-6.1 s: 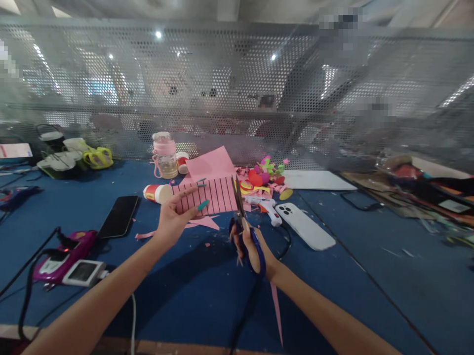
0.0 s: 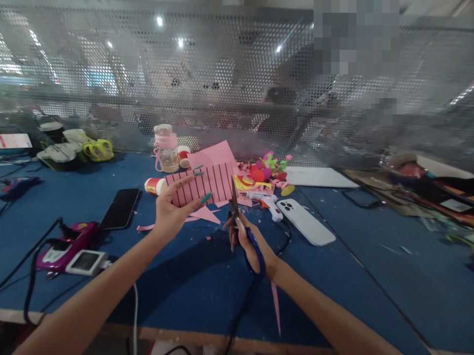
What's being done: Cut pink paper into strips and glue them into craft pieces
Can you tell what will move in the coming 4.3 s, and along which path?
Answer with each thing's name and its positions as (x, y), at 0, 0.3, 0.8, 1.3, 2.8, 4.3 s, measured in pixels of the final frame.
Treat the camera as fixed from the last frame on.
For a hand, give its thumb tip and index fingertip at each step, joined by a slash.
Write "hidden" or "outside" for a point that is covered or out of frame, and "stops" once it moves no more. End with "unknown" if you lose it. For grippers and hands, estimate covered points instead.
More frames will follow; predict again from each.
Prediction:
left hand: (203, 199)/(193, 178) (204, 201)/(194, 178) (203, 200)/(195, 177) (203, 200)/(195, 177) (205, 201)/(195, 177) (210, 206)/(202, 182)

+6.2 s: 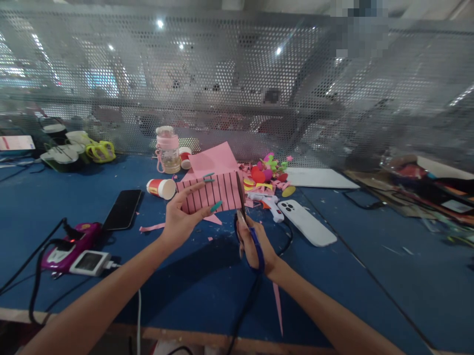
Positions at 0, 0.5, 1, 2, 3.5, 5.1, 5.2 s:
striped pink paper: (210, 193) (210, 193) (211, 194) (215, 198) (213, 198) (183, 197) (183, 197)
blue-handled scissors: hidden hidden hidden (248, 218) (247, 219) (229, 217) (229, 218)
left hand: (213, 207)/(204, 184) (213, 207)/(204, 185) (214, 208)/(206, 185) (217, 212)/(209, 189) (216, 211)/(209, 189) (192, 196)/(178, 181) (191, 198)/(177, 183)

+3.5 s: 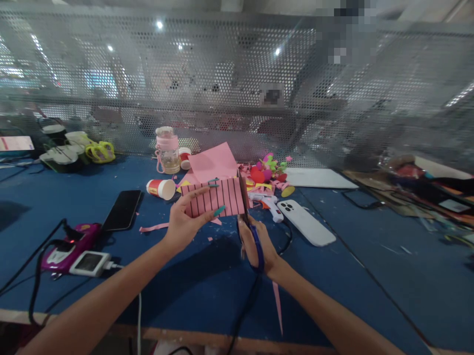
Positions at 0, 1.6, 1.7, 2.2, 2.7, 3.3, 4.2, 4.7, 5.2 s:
striped pink paper: (213, 198) (183, 197) (183, 197) (182, 201) stops
blue-handled scissors: (247, 219) (228, 217) (228, 217) (222, 212) stops
red and white paper cup: (161, 188) (161, 188) (161, 188) (154, 182) (144, 179) stops
short pink paper strip: hidden hidden hidden hidden hidden (243, 216) (228, 218) (231, 228) (223, 228)
left hand: (216, 211)/(209, 189) (192, 196)/(178, 182) (191, 198)/(176, 184) (184, 193)/(174, 178) (208, 214)/(206, 219) (218, 215)/(215, 208) (229, 233)/(229, 229) (230, 240)/(227, 237) (231, 248)/(228, 235)
right hand: (237, 217)/(236, 230) (224, 229)/(226, 223) (225, 227)/(222, 222) (238, 208)/(238, 211) (250, 216)/(253, 221) (246, 205)/(248, 212) (228, 219)/(231, 227) (230, 218)/(233, 232) (231, 226)/(234, 238)

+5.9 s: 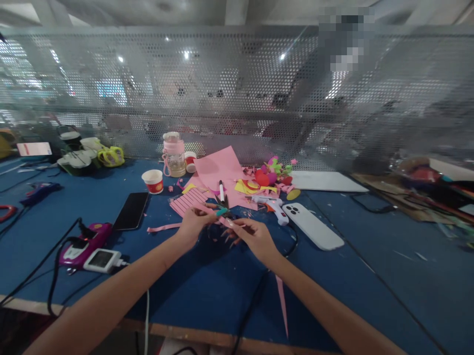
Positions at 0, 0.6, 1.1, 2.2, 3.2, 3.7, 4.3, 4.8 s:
short pink paper strip: (224, 221) (224, 217) (227, 219) (169, 165) (193, 192) (207, 208) stops
left hand: (223, 213)/(218, 208) (219, 212)/(215, 204) (215, 213)/(217, 212) (170, 181)/(169, 180) (222, 218)/(220, 225) (215, 217)/(215, 219) (212, 216)/(208, 227) (213, 219)/(209, 228)
right hand: (230, 224)/(227, 225) (237, 217)/(238, 223) (238, 216)/(247, 225) (239, 215)/(236, 218) (231, 247)/(222, 237) (255, 213)/(252, 222) (232, 153)/(232, 149) (222, 167)/(222, 166)

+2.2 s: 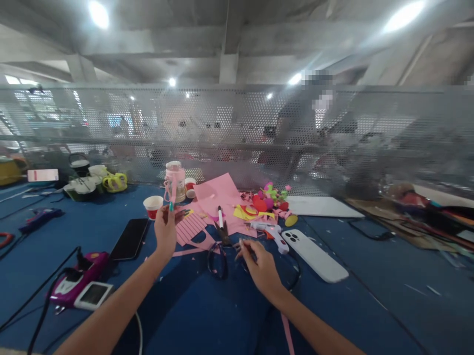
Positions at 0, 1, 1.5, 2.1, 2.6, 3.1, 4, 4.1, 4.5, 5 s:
short pink paper strip: (173, 192) (195, 219) (209, 235) stops
large plain pink paper sheet: (218, 195) (218, 195) (218, 195) (218, 195) (217, 201) (216, 205) stops
left hand: (174, 207)/(172, 206) (224, 247)/(222, 254) (216, 245)/(217, 248) (214, 244)/(209, 256) (215, 247)/(211, 258) stops
right hand: (241, 243)/(238, 247) (234, 280)/(225, 268) (256, 242)/(254, 251) (232, 179)/(232, 176) (223, 193)/(223, 191) (221, 205)/(223, 195) (227, 205)/(232, 191) (228, 205)/(232, 192) (233, 204)/(239, 196) (237, 206)/(238, 195)

